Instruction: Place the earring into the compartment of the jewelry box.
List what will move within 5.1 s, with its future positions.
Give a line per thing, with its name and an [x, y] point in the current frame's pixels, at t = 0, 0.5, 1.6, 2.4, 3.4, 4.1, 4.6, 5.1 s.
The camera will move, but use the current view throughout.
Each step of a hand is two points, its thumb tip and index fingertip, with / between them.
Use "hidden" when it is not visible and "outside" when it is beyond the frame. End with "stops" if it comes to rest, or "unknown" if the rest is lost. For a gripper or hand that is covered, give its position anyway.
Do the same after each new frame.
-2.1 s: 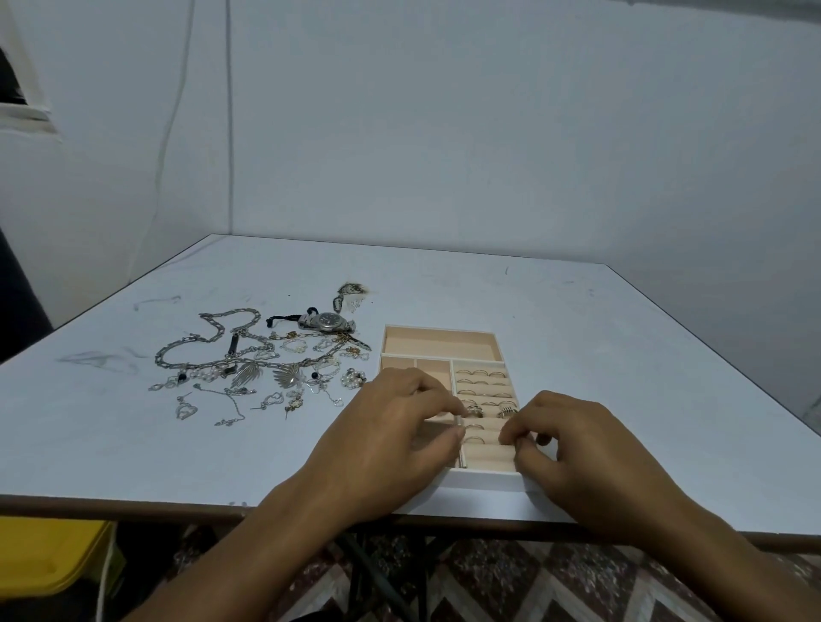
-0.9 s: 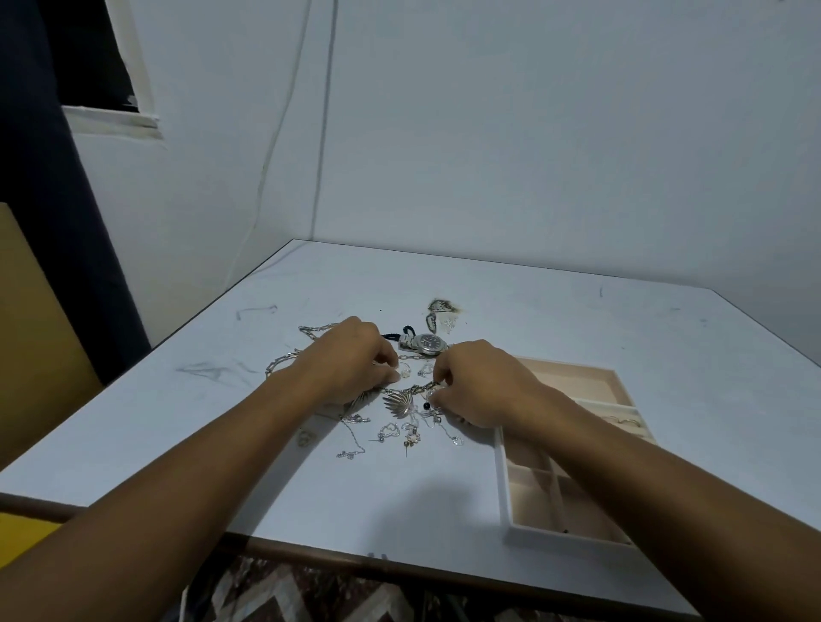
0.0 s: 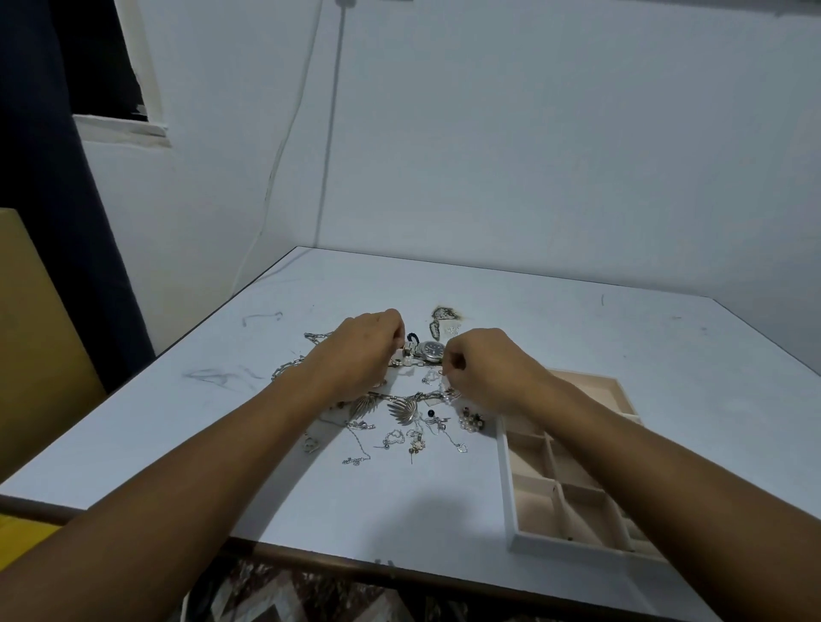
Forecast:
beaded hoop earring: [399, 355] [465, 362] [536, 410] [571, 430] hidden [565, 430] stops
beaded hoop earring: [448, 383] [544, 390] [556, 428] [569, 433] stops
silver wing earring: [363, 405] [363, 405] [363, 405] [363, 405] hidden [365, 403] [364, 395] [429, 382]
silver wing earring: [402, 410] [402, 410] [402, 410] [402, 410] hidden [399, 409] [397, 404] [498, 381]
left hand: [391, 338]/[396, 342] [457, 342]/[469, 346] [529, 388]/[543, 392] [558, 402]/[576, 414] [495, 379]/[500, 377] [364, 400]/[372, 382] [370, 392]/[371, 390] [425, 374]/[430, 381]
right hand: [459, 359]/[453, 378] [548, 367]/[542, 377] [562, 418]/[558, 429] [616, 402]/[607, 409] [549, 396]/[539, 391] [400, 401]/[413, 397] [405, 400]/[404, 401] [509, 374]/[505, 379]

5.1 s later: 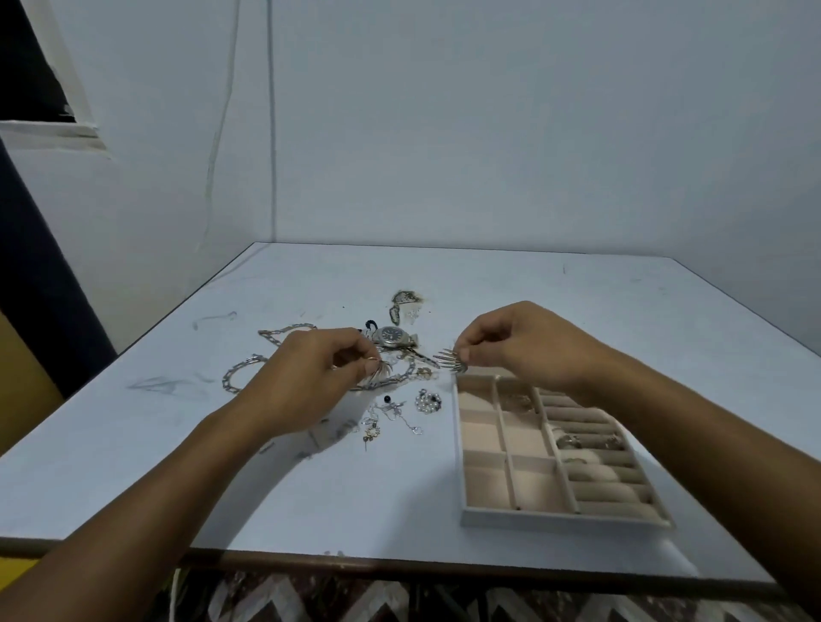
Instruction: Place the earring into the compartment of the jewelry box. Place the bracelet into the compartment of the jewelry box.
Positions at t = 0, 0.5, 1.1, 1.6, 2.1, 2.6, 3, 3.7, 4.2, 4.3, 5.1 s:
silver wing earring: [380, 368] [490, 400] [509, 407] [506, 412] [529, 437] [543, 444] [530, 443] stops
silver wing earring: [449, 360] [521, 424] [522, 431] [522, 443] [534, 445] stops
black stone drop earring: [389, 401] [389, 401] [389, 401] [389, 401] [389, 401] [389, 401] [389, 401] [389, 401] [390, 406] [391, 404] [395, 355]
left hand: [375, 361]/[379, 367] [485, 389]/[489, 393] [501, 399]/[512, 404] [500, 401]/[509, 406] [533, 407]/[537, 409] [552, 443]/[558, 432] [531, 429]/[545, 422] [363, 405]/[376, 397] [351, 393]/[363, 384] [354, 388]/[366, 381] [348, 319]/[377, 333]
right hand: [458, 352]/[454, 357] [540, 413]/[530, 423] [536, 412]/[523, 419] [533, 425]/[528, 438] [584, 401]/[568, 400] [587, 408]/[573, 407] [582, 409]/[570, 411] [426, 397]/[406, 393] [402, 392]/[397, 401] [404, 386]/[401, 400] [392, 336]/[396, 345]

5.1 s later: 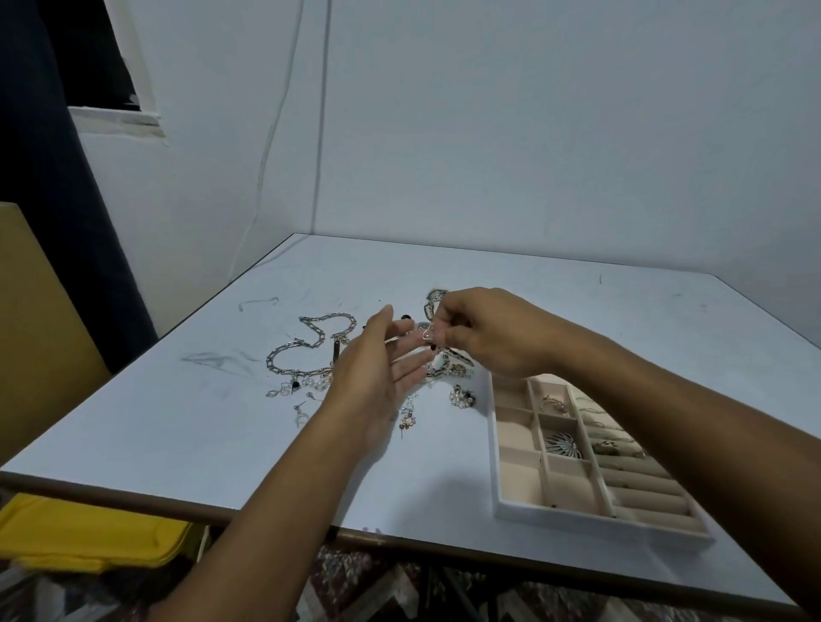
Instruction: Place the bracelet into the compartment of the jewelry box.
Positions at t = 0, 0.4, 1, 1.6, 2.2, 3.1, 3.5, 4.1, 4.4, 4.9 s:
black stone drop earring: [434, 348] [448, 352] [463, 358] [513, 394] [529, 440] [524, 483] stops
beaded bracelet with black charm: [462, 398] [462, 398] [462, 398] [462, 398] [462, 398] [462, 398] [462, 398] [460, 396] [462, 394] [463, 378]
left hand: [391, 310]/[417, 325] [412, 320]/[450, 343] [431, 329]/[469, 360] [489, 342]/[520, 396] [490, 439]/[541, 454] [534, 411]/[532, 447] [456, 375]/[473, 392] [432, 350]/[441, 356] [430, 332]/[442, 337] [438, 310]/[459, 325]
right hand: [432, 329]/[436, 338] [445, 323]/[442, 333] [459, 336]/[455, 327] [517, 370]/[515, 360] [546, 417]/[544, 405] [550, 455]/[558, 444] [524, 431]/[524, 431] [469, 405]/[473, 401] [475, 375]/[472, 383] [467, 346]/[468, 350]

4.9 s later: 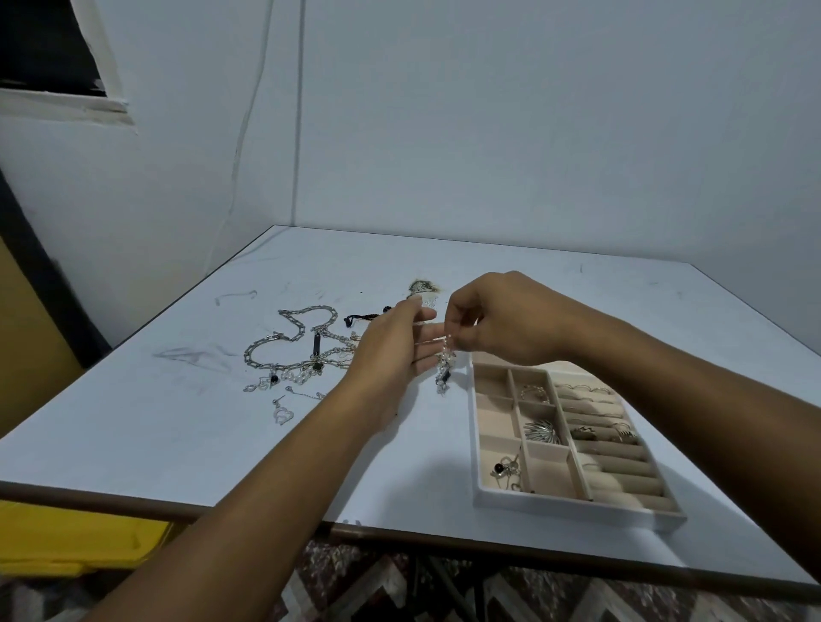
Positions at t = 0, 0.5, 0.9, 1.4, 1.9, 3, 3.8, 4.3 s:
beaded bracelet with black charm: [444, 368] [448, 349] [472, 352] [506, 369] [542, 399] [562, 485] hidden hidden
left hand: [417, 300]/[439, 315] [439, 312]/[467, 332] [449, 314]/[493, 334] [485, 323]/[533, 350] [520, 346]/[571, 382] [520, 376]/[552, 412] [290, 353]/[311, 358] [283, 353]/[301, 350]
right hand: [447, 336]/[448, 340] [459, 298]/[460, 302] [472, 295]/[472, 299] [512, 303]/[515, 310] [553, 332]/[559, 339] [559, 391]/[567, 399] [358, 407]/[356, 398] [363, 401]/[364, 406]

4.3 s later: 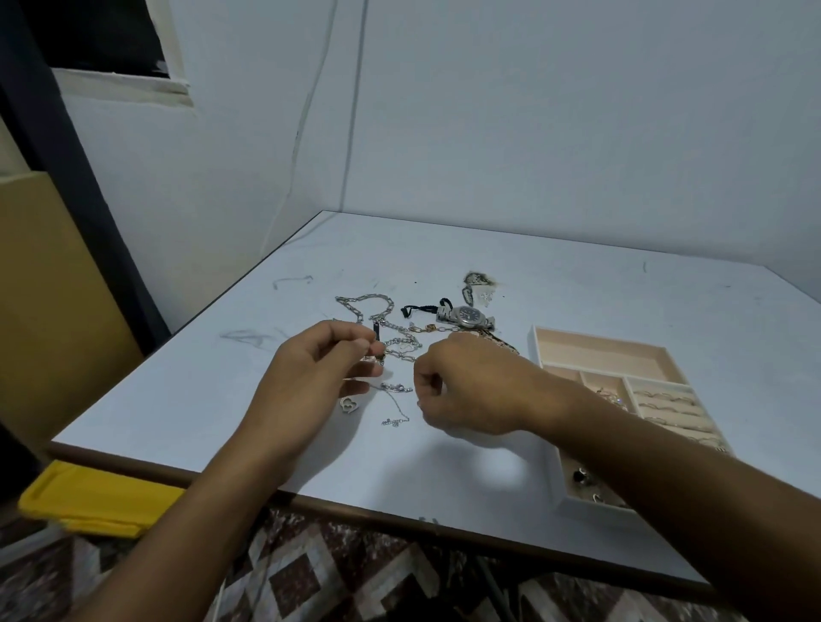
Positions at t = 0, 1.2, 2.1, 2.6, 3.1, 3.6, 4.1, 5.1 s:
silver heart earring: hidden [539, 391] [584, 451] [591, 489] stops
thin silver chain bracelet: [394, 403] [394, 403] [394, 403] [394, 403] [394, 403] [392, 400] [411, 389] [541, 360]
left hand: [358, 342]/[375, 340] [512, 344]/[531, 352] [584, 401]/[593, 410] [543, 390]/[555, 391] [347, 356]/[366, 368] [352, 352]/[363, 361] [377, 319]/[393, 318] [521, 317]/[571, 313]
right hand: [432, 396]/[432, 400] [541, 366]/[539, 372] [604, 432]/[603, 440] [602, 411]/[602, 413] [425, 401]/[411, 376] [407, 369]/[407, 385] [421, 343]/[417, 347] [537, 281]/[540, 279]

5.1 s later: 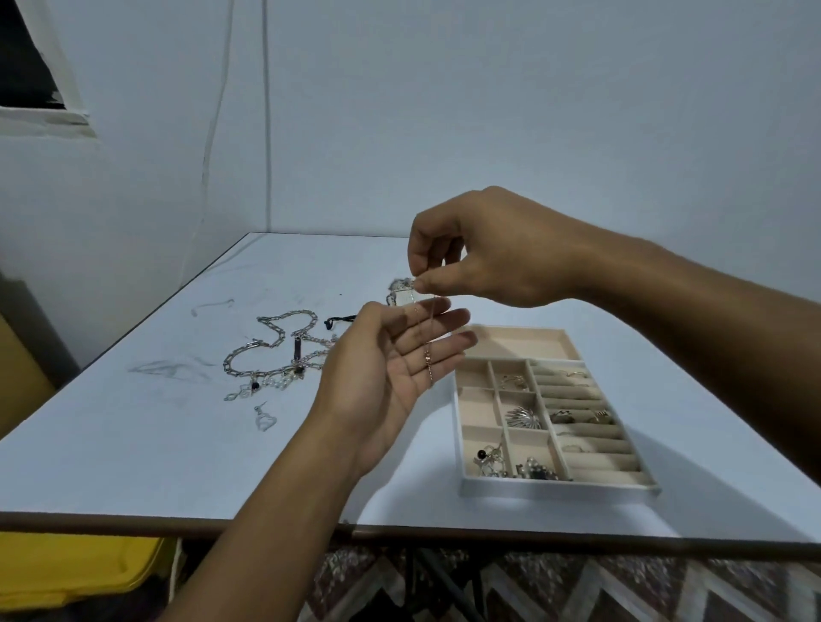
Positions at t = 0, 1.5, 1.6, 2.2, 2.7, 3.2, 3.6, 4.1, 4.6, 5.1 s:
thin silver chain bracelet: [427, 353] [476, 395] [481, 416] [481, 416] [481, 416] [481, 416] [481, 416] [481, 416] [481, 416] hidden
gold dangling earring: [371, 411] [371, 411] [371, 411] [371, 411] [377, 403] [384, 385] [391, 365] [430, 354] [479, 371] [486, 411]
left hand: [408, 315]/[454, 306] [438, 312]/[478, 361] [431, 313]/[472, 361] [275, 329]/[306, 341] [294, 358]/[307, 366] [338, 341]/[355, 344] [352, 326]/[375, 331] [402, 317]/[430, 330] [451, 328]/[473, 345] [460, 358]/[480, 376]
right hand: [413, 280]/[415, 278] [483, 355]/[478, 348] [484, 356]/[477, 347] [394, 375]/[387, 366] [387, 382]/[376, 391] [386, 362]/[385, 368] [391, 348]/[390, 348] [427, 336]/[424, 334] [482, 349]/[479, 351] [493, 396]/[491, 395]

